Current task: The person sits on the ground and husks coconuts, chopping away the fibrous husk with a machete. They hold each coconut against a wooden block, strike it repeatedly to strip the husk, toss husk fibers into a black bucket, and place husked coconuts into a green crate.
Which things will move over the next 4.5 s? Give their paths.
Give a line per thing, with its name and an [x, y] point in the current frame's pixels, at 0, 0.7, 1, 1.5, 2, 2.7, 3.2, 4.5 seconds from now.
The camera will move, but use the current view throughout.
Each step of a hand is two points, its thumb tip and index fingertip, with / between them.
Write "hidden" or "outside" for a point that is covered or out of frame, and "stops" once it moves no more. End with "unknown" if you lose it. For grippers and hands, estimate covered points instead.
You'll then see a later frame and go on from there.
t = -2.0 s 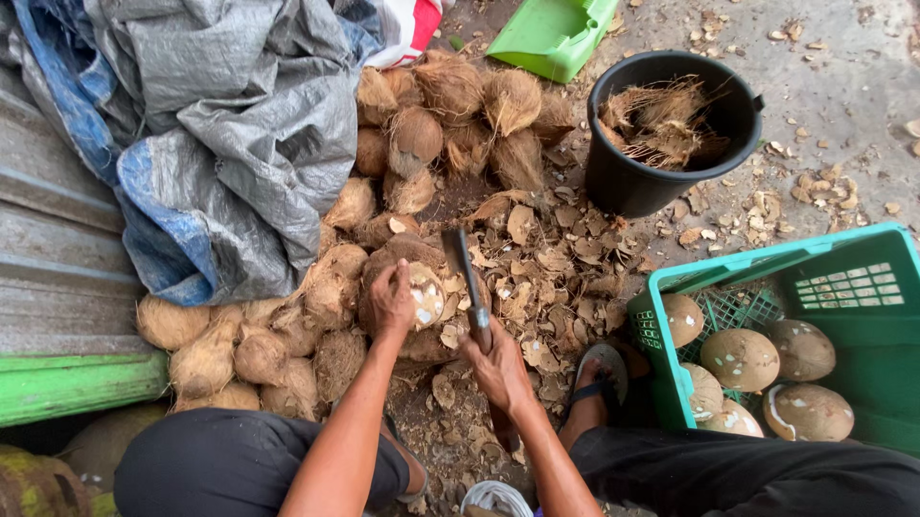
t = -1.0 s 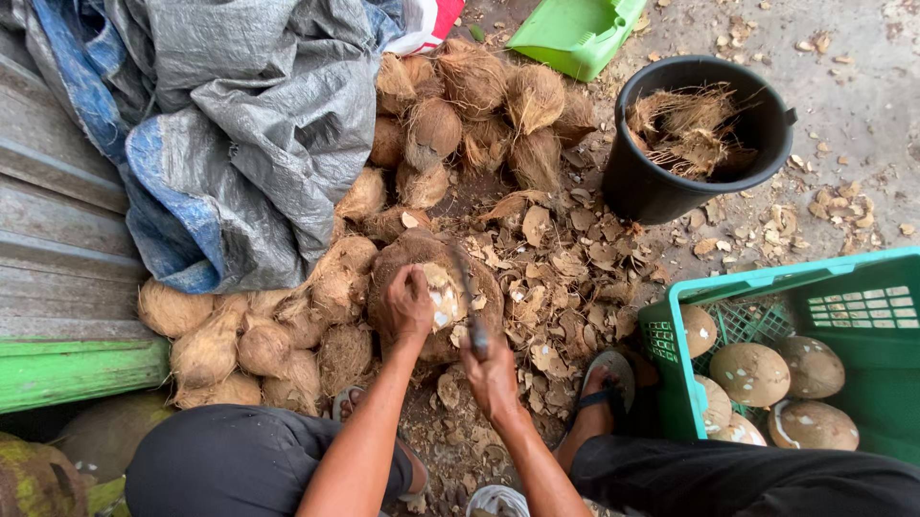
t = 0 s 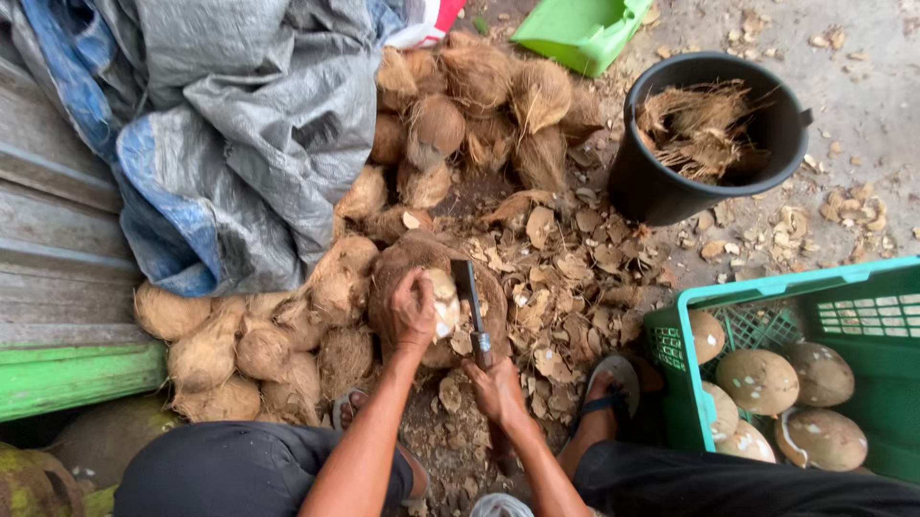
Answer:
wooden-handled machete: [482, 342] [482, 333] [496, 318] [479, 333] [494, 339] [485, 329] [464, 336] [482, 324]
pale peeled coconut: [430, 303] [420, 302] [409, 296] [423, 299] [419, 299] [419, 298] [411, 299] [410, 308]
left hand: [421, 274]/[419, 272] [443, 291]/[413, 258] [400, 261]/[399, 274] [410, 273]/[397, 288] [427, 273]/[411, 272] [419, 260]/[414, 273] [407, 259]/[408, 283] [417, 285]/[403, 281]
right hand: [461, 358]/[473, 372] [468, 356]/[478, 360] [480, 335]/[489, 354] [467, 349]/[475, 365] [491, 360]/[501, 370] [464, 343]/[481, 364] [450, 351]/[450, 364] [465, 343]/[473, 356]

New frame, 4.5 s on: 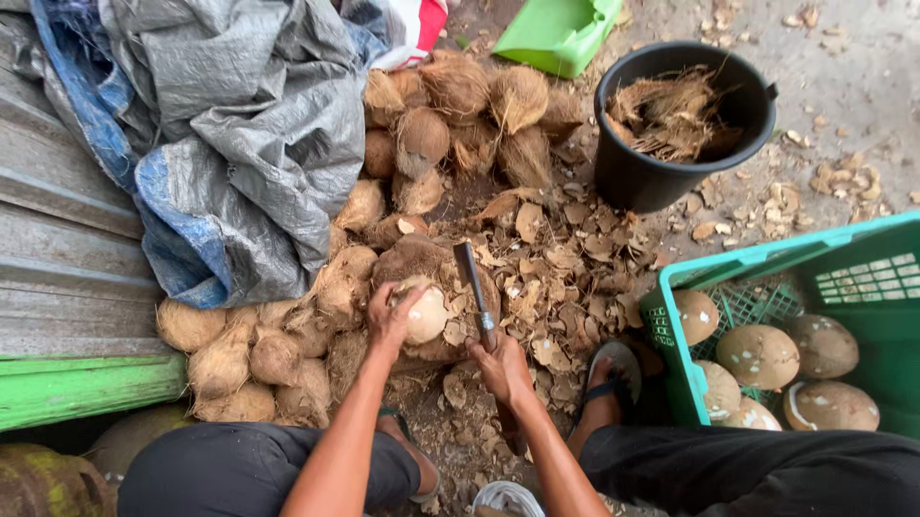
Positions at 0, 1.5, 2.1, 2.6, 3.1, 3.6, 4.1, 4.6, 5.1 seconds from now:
wooden-handled machete: [484, 320] [507, 318] [491, 323] [493, 329] [477, 337] [499, 329] [488, 333] [493, 321] [503, 321]
pale peeled coconut: [415, 310] [422, 308] [429, 306] [429, 306] [423, 308] [430, 310] stops
left hand: [419, 287]/[408, 286] [441, 299]/[418, 288] [418, 274]/[422, 287] [417, 276]/[426, 291] [411, 280]/[419, 289] [421, 270]/[417, 279] [425, 273]/[432, 291] stops
right hand: [469, 339]/[478, 352] [497, 336]/[500, 351] [473, 342]/[478, 359] [473, 338]/[478, 358] [467, 361]/[469, 376] [485, 346]/[495, 356] [477, 338]/[484, 359] [480, 342]/[491, 357] [484, 341]/[489, 360]

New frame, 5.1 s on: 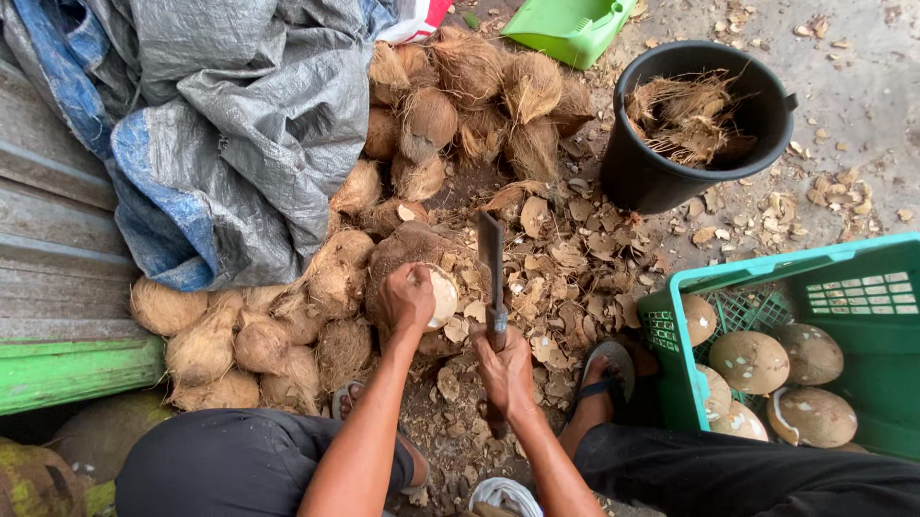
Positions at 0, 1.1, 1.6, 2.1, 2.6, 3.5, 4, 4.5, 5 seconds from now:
wooden-handled machete: [497, 317] [469, 328] [466, 322] [463, 331] [467, 317] [466, 327] [466, 328] [466, 332] [475, 325]
pale peeled coconut: [425, 296] [402, 298] [407, 291] [409, 297] [411, 291] [414, 297] stops
left hand: [417, 268]/[422, 281] [425, 287]/[397, 263] [396, 259]/[401, 278] [409, 257]/[404, 267] [400, 259]/[401, 266] [421, 271]/[400, 268] [415, 271]/[400, 271] [413, 271]/[396, 269] [428, 277]/[411, 272]
right hand: [477, 337]/[481, 355] [459, 348]/[474, 367] [454, 337]/[465, 355] [452, 347]/[461, 351] [454, 336]/[467, 355] [456, 347]/[470, 365] [458, 349]/[455, 362] [451, 347]/[468, 363] [460, 339]/[472, 363]

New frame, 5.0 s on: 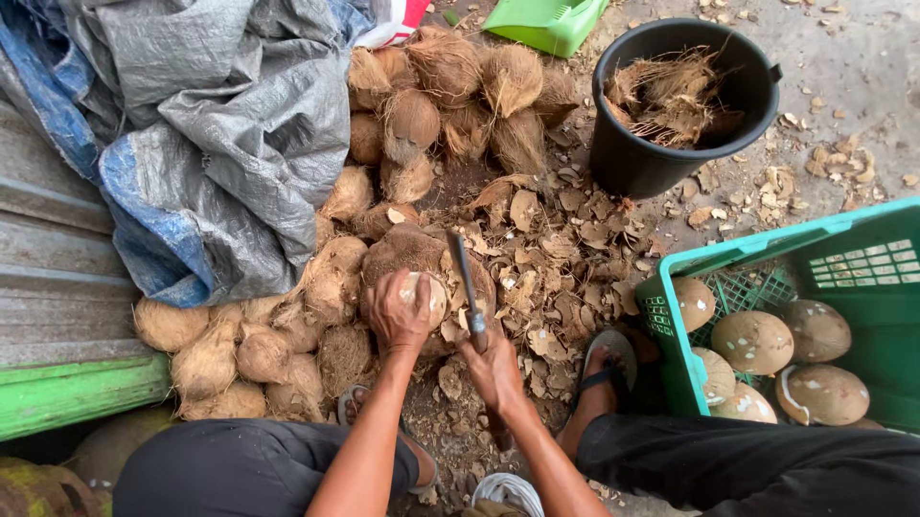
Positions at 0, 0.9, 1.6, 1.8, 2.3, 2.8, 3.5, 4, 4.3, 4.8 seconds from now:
left hand: [426, 277]/[410, 273] [418, 280]/[409, 276] [430, 280]/[409, 272] [407, 270]/[401, 276] [416, 275]/[407, 273] [417, 270]/[412, 277] [422, 275]/[416, 280] [423, 274]/[414, 276] [418, 286]/[402, 283] [412, 267]/[413, 279]
right hand: [462, 337]/[475, 360] [464, 337]/[480, 358] [464, 331]/[480, 348] [453, 350]/[462, 364] [472, 355]/[479, 368] [459, 353]/[464, 367] [462, 340]/[467, 362] [465, 356]/[469, 370] [462, 343]/[466, 350] [463, 347]/[475, 369]

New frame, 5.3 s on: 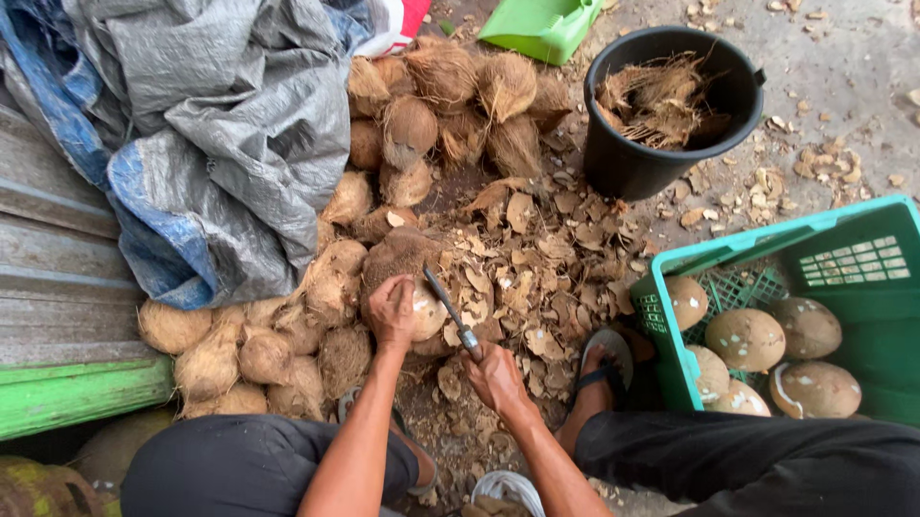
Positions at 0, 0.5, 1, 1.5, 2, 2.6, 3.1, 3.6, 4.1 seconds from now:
wooden-handled machete: [467, 336] [467, 333] [490, 315] [476, 324] [471, 330] [473, 321] [480, 315] [469, 314] [454, 312]
pale peeled coconut: [415, 309] [412, 307] [417, 298] [414, 293] [416, 300] [419, 296] [414, 299] [393, 317] [394, 309]
left hand: [409, 274]/[414, 278] [409, 278]/[404, 289] [443, 321]/[407, 272] [423, 272]/[401, 267] [411, 274]/[413, 273] [414, 273]/[417, 279] [421, 275]/[409, 278] [378, 298]/[372, 295] [386, 314]/[371, 280]
right hand: [468, 349]/[481, 362] [463, 352]/[481, 365] [481, 336]/[494, 351] [467, 344]/[486, 361] [464, 345]/[473, 355] [465, 342]/[476, 357] [479, 340]/[484, 353] [473, 338]/[480, 340] [417, 346]/[451, 273]

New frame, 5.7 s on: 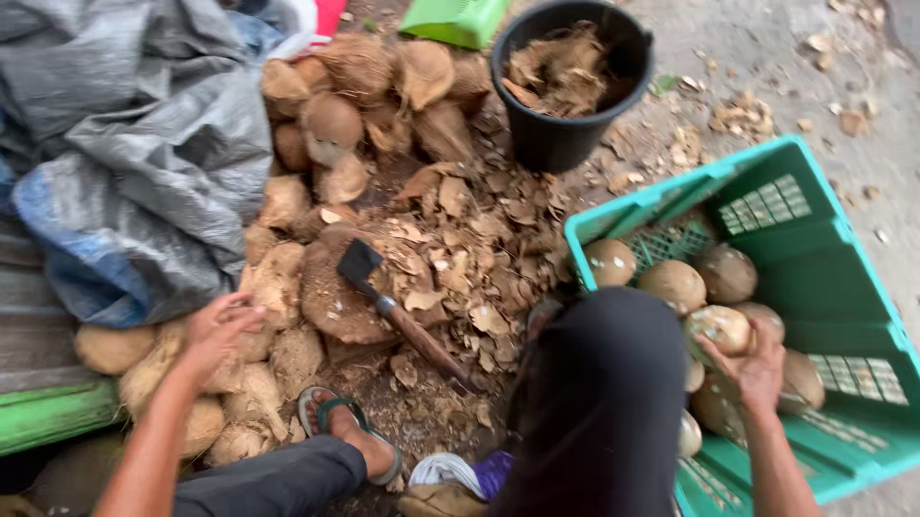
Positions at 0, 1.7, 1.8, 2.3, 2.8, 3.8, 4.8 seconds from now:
wooden-handled machete: [385, 306] [385, 306] [385, 306] [398, 296] [445, 292] [473, 304] [470, 246]
round brown hairy coconut: [331, 126] [302, 176] [287, 190] [288, 268] [314, 261] [361, 269] [375, 282]
left hand: [261, 311]/[253, 295] [338, 187]/[274, 166] [326, 199]/[262, 180] [321, 259]/[258, 251] [351, 256]/[282, 241] [393, 292]/[339, 243] [356, 257]/[368, 263]
right hand: [701, 342]/[754, 314] [617, 356]/[601, 329] [566, 347]/[550, 324] [416, 325]/[420, 307] [453, 313]/[457, 308] [477, 324]/[481, 320] [475, 266]/[481, 273]

